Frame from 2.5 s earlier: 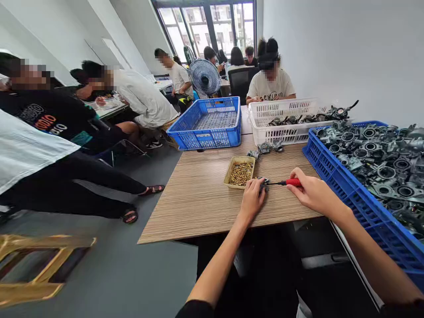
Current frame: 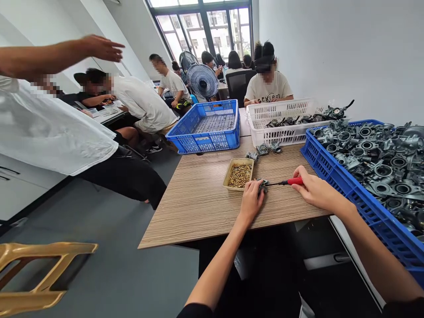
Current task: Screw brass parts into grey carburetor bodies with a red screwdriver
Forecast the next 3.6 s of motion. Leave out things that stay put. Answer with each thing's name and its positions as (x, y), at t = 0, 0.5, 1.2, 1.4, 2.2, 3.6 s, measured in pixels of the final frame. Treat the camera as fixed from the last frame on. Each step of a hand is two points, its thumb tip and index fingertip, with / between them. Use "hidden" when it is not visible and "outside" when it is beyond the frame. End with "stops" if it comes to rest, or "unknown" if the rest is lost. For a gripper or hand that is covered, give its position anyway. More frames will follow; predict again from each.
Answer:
right hand: (293, 183)/(294, 180) (293, 185)/(292, 182) (291, 181)/(296, 181) (290, 186)/(290, 179) (288, 188)/(288, 179) (295, 172)/(300, 172)

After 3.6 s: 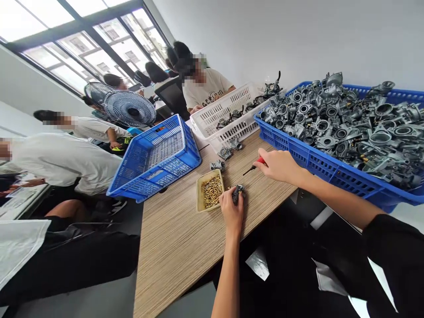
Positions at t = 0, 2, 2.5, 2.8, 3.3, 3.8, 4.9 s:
grey carburetor body: (237, 193) hidden outside outside outside stops
left hand: (239, 192)/(237, 187) (234, 200)/(235, 195) (235, 199)/(237, 196) stops
right hand: (255, 163)/(261, 159) outside outside outside outside (374, 143)/(373, 138) (342, 134)/(344, 128)

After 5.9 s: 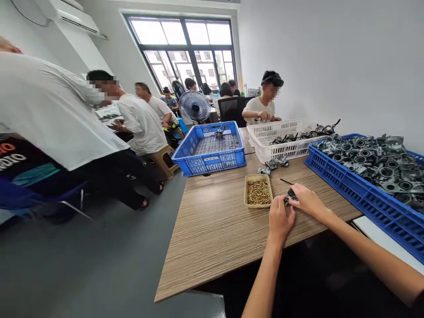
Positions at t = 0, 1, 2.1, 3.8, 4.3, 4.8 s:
right hand: (290, 196)/(290, 194) (296, 205)/(293, 196) (310, 206)/(309, 194) unknown

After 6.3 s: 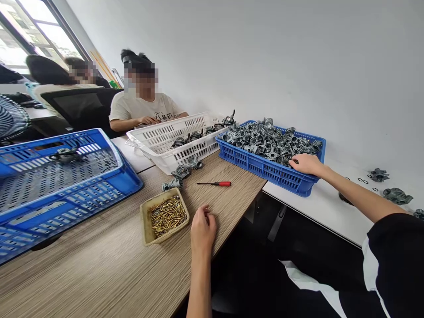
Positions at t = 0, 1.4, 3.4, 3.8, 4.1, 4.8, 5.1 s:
grey carburetor body: hidden (301, 148) (384, 190) (383, 188) (377, 182) stops
right hand: (289, 162)/(295, 167) (294, 133)/(288, 145) (401, 181)/(399, 189) (395, 187)/(392, 189) (381, 163)/(377, 163) (286, 148)/(288, 149) (286, 148)/(288, 148)

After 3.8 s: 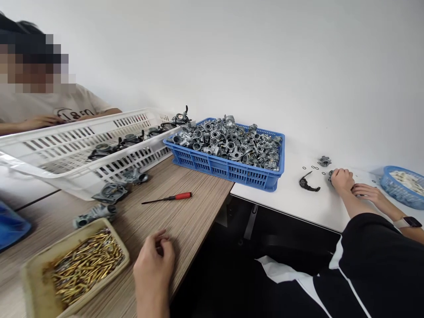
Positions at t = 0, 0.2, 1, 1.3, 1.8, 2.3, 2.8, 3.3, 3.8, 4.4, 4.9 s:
grey carburetor body: hidden hidden hidden hidden hidden hidden hidden (242, 152) (180, 216) (172, 219) (164, 225)
left hand: (165, 240)/(166, 233) (165, 240)/(167, 234) (162, 241)/(168, 236) (163, 241)/(168, 237) (163, 241)/(169, 237) (163, 242)/(168, 237) (163, 240)/(168, 236) (163, 240)/(168, 236) (172, 241)/(151, 225) (162, 239)/(150, 224) (158, 252)/(144, 235)
right hand: (337, 170)/(335, 171) (327, 152)/(324, 152) (250, 146)/(252, 147) stops

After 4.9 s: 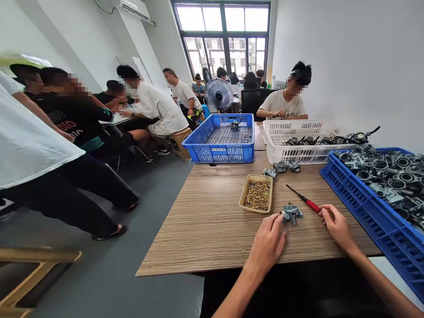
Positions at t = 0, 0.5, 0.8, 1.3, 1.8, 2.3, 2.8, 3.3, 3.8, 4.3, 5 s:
left hand: (282, 229)/(286, 211) (250, 200)/(256, 203) (252, 202)/(256, 203) (253, 200)/(256, 202) (263, 195)/(264, 198) (264, 194)/(266, 197) (265, 192)/(266, 195) (266, 194)/(268, 196) (280, 197)/(279, 199) (298, 213)/(293, 215) (297, 216)/(292, 216)

